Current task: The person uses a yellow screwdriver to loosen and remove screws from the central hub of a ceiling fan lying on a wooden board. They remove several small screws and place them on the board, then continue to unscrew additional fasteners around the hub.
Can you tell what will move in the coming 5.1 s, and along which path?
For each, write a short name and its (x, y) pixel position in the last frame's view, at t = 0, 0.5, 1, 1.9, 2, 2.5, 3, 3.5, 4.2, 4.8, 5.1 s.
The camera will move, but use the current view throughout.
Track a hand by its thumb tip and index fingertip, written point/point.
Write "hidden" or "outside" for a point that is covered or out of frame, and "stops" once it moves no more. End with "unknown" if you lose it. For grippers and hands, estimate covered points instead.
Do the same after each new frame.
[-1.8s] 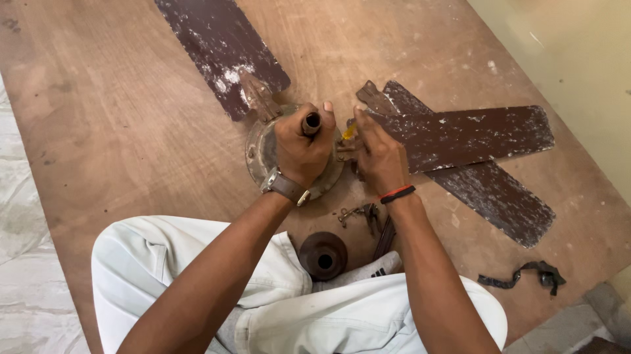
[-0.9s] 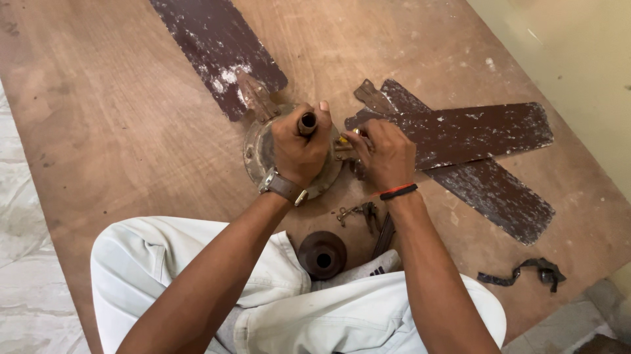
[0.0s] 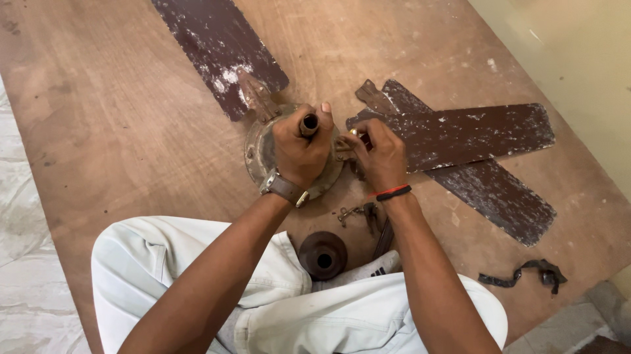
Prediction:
yellow screwdriver: (352, 133) (350, 134) (349, 136) (353, 137) (353, 137) (347, 142) (354, 138) (345, 142) (356, 145) (346, 141) (349, 138)
right hand: (344, 134)/(359, 130) (346, 135)/(349, 121) (350, 133)/(358, 121) (346, 136)/(361, 122) (346, 136)/(361, 122) (347, 134)/(359, 138) (345, 135)/(360, 135) (350, 137)/(352, 116) (342, 143)/(368, 154) (346, 136)/(351, 131) (359, 129)/(347, 129)

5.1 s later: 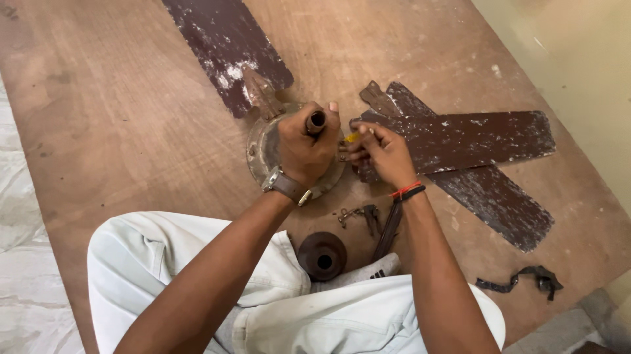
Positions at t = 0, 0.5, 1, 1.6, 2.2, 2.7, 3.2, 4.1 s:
right hand: (364, 128)/(352, 127) (368, 125)/(367, 120) (355, 133)/(371, 133) (355, 133)/(367, 128) (349, 136)/(372, 148) (355, 131)/(355, 122) (355, 138)/(364, 132) (355, 142)/(354, 118)

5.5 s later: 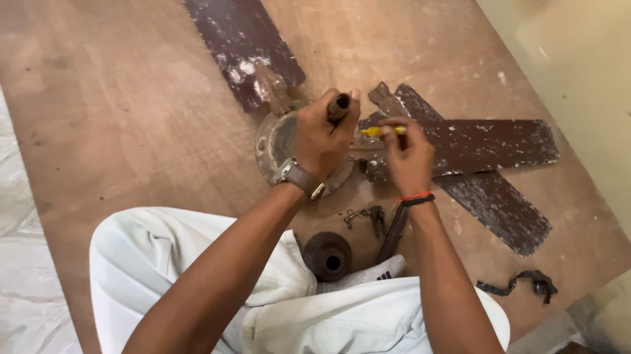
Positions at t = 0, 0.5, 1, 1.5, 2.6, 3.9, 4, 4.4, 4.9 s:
yellow screwdriver: (380, 131) (373, 190) (340, 205) (348, 200) (336, 202) (355, 191) (354, 189) (361, 187) (359, 188)
left hand: (356, 95)/(340, 120) (313, 153)/(302, 113) (273, 188)/(257, 160) (281, 197)/(269, 162) (286, 214)/(276, 176) (287, 213)/(281, 181) (288, 214)/(281, 181) (278, 199)/(262, 168) (273, 179)/(250, 127)
right hand: (385, 125)/(386, 120) (379, 192)/(384, 182) (345, 219)/(355, 207) (349, 212)/(353, 211) (339, 216)/(347, 210) (356, 202)/(365, 201) stops

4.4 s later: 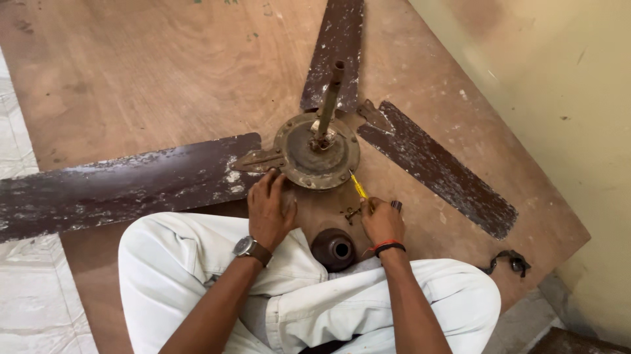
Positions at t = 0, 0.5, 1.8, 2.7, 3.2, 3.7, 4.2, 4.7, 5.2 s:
yellow screwdriver: (360, 189) (358, 189) (362, 169) (360, 167) (360, 164) (357, 164) (356, 165) (354, 165) (367, 167)
left hand: (293, 200)/(281, 174) (284, 186)/(263, 142) (293, 189)/(266, 149) (271, 197)/(268, 152) (271, 189)/(275, 161) (269, 193)/(261, 155) (257, 181)/(268, 158) (264, 194)/(266, 162) (275, 184)/(268, 161)
right hand: (362, 199)/(366, 204) (361, 200)/(364, 203) (339, 167)/(341, 163) (338, 164)/(349, 178) (335, 161)/(348, 178) (335, 161)/(346, 178) (336, 162)/(345, 179) (337, 162)/(346, 178) (354, 161)/(353, 171)

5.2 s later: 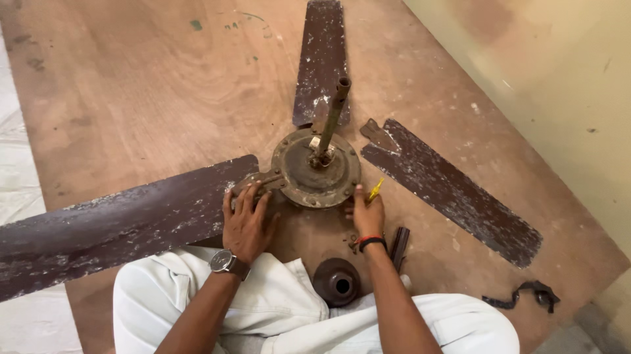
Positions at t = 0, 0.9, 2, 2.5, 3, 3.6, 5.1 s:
yellow screwdriver: (375, 191) (390, 205) (385, 184) (373, 178) stops
left hand: (276, 213)/(268, 190) (280, 221)/(277, 203) (241, 214)/(259, 222) (280, 219)/(295, 227) (292, 217)/(303, 223) (298, 222)/(307, 229) (268, 207)/(285, 212)
right hand: (360, 186)/(360, 195) (393, 206)/(394, 201) (387, 184)/(396, 183) (373, 181)/(384, 170) (374, 185)/(385, 174) (367, 182)/(376, 161) (373, 178)/(380, 168)

